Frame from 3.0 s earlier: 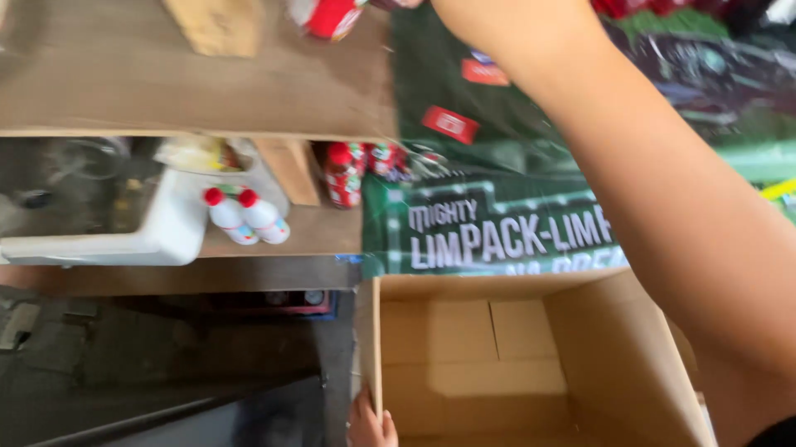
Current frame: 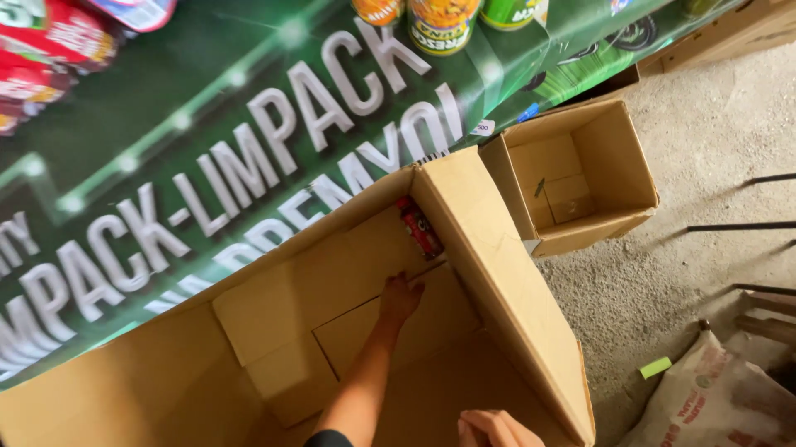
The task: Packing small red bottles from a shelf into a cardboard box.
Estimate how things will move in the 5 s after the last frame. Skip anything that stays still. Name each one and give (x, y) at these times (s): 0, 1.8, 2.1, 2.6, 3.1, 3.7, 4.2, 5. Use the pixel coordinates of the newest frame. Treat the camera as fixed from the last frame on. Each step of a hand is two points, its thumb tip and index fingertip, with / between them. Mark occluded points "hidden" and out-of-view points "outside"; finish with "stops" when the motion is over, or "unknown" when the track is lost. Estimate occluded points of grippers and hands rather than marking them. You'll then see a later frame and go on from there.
small red C2 tea bottle: hidden hidden hidden hidden hidden outside outside (334, 350)

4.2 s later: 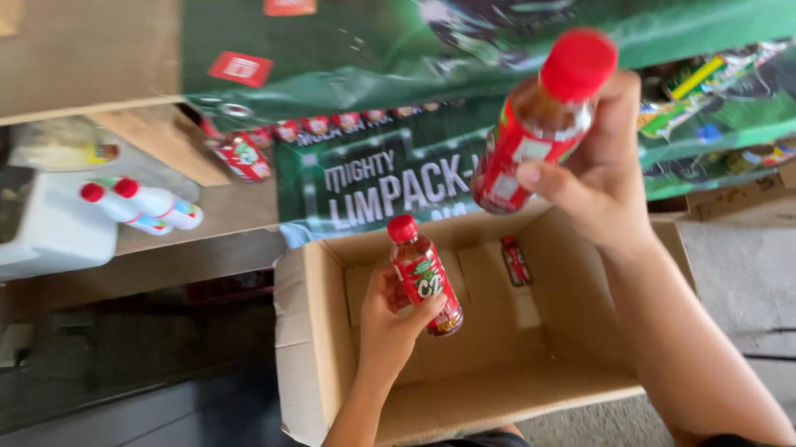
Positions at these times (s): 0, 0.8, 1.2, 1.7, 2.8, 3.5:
small red C2 tea bottle: (425, 279) (454, 305) (447, 307) (453, 308) (478, 261) (473, 262)
small red C2 tea bottle: (537, 130) (503, 282) (496, 263) (493, 267) stops
left hand: (440, 298)/(415, 269) (455, 317)/(439, 314) (448, 318)/(433, 317) (455, 319)/(441, 315) (444, 312)/(436, 310) (428, 331)/(428, 330)
right hand: (519, 171)/(567, 101) (496, 283)/(507, 266) (484, 263)/(503, 265) (483, 265)/(504, 258) (466, 276)/(486, 267) (474, 279)/(494, 270)

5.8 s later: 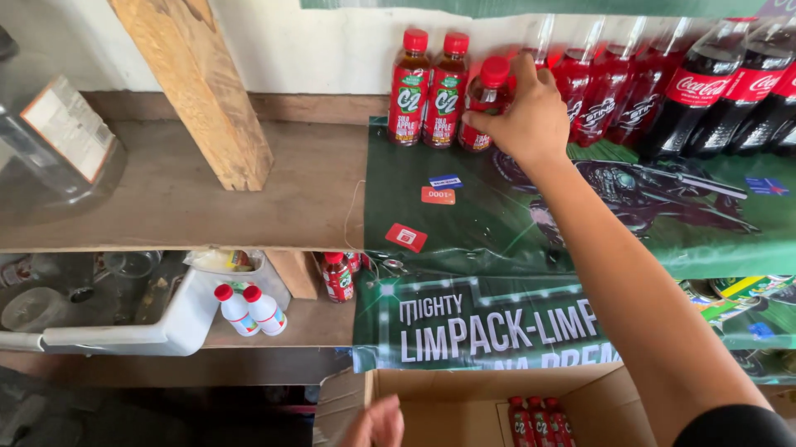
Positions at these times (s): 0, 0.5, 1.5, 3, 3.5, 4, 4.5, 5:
small red C2 tea bottle: (484, 106) (551, 145) outside (502, 402) stops
small red C2 tea bottle: (408, 91) (408, 91) (397, 121) hidden outside (477, 415) (486, 411) (479, 410)
left hand: (396, 446)/(395, 435) (417, 149)/(385, 99) (413, 133)/(386, 108) unknown
right hand: (470, 122)/(514, 68) (538, 164)/(586, 118) outside (498, 415)/(508, 407) (500, 427)/(512, 413) (503, 429)/(511, 424) stops

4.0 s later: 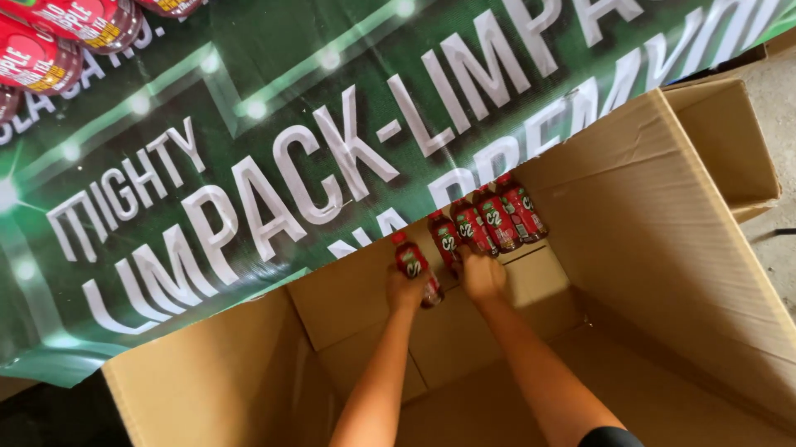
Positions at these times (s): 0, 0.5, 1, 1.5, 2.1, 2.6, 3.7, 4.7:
small red C2 tea bottle: (446, 243) (451, 241) (439, 249) (411, 263) (411, 263) (408, 263) (427, 246) (426, 252)
small red C2 tea bottle: (415, 268) (429, 253) (418, 259) (390, 270) (390, 270) (390, 271) (408, 254) (406, 260)
left hand: (430, 271)/(412, 265) (436, 259)/(414, 254) (436, 281)/(410, 264) (417, 325)/(414, 322) (366, 337)/(365, 335) (395, 292)/(380, 282) (427, 272)/(400, 252) (427, 279)/(406, 264)
right hand: (455, 263)/(464, 253) (458, 264)/(461, 247) (456, 271)/(460, 257) (459, 311)/(462, 299) (440, 321)/(441, 310) (423, 289)/(429, 256) (438, 270)/(449, 243) (437, 280)/(452, 256)

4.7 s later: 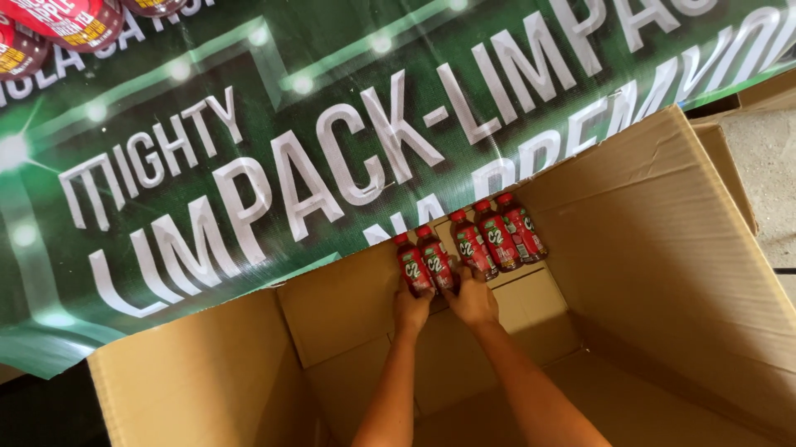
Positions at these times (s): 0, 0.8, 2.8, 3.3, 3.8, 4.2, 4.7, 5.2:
small red C2 tea bottle: hidden hidden hidden hidden (441, 321) (389, 296) (403, 277) (407, 275)
left hand: (432, 289)/(410, 273) (413, 310)/(394, 296) unknown
right hand: (444, 290)/(460, 266) (461, 300)/(466, 287) unknown

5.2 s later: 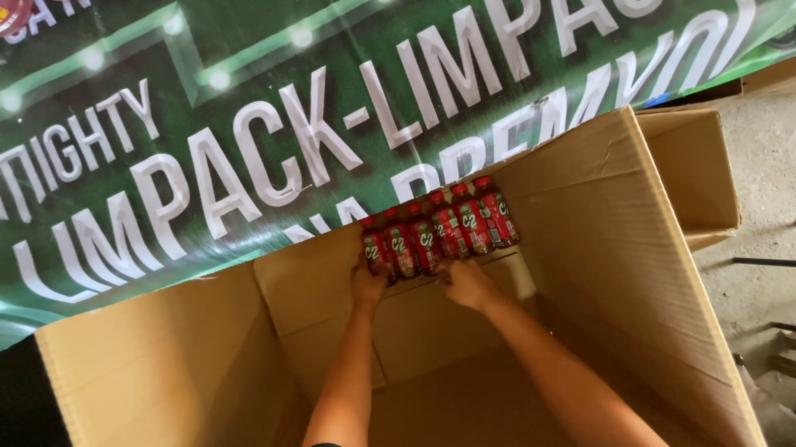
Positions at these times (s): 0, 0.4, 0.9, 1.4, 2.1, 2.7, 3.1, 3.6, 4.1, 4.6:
small red C2 tea bottle: outside outside outside outside outside outside outside outside (254, 411) (347, 240)
left hand: (387, 266)/(370, 251) (382, 292)/(363, 274) (354, 313)/(346, 301) (361, 390)/(352, 367) outside/(136, 399) outside outside outside/(64, 421) (273, 437)/(266, 380) (274, 412)/(279, 381)
right hand: (442, 284)/(439, 273) (460, 286)/(450, 278) (472, 332)/(471, 311) outside outside outside outside outside/(153, 436) (304, 421)/(312, 375) (342, 268)/(368, 259)

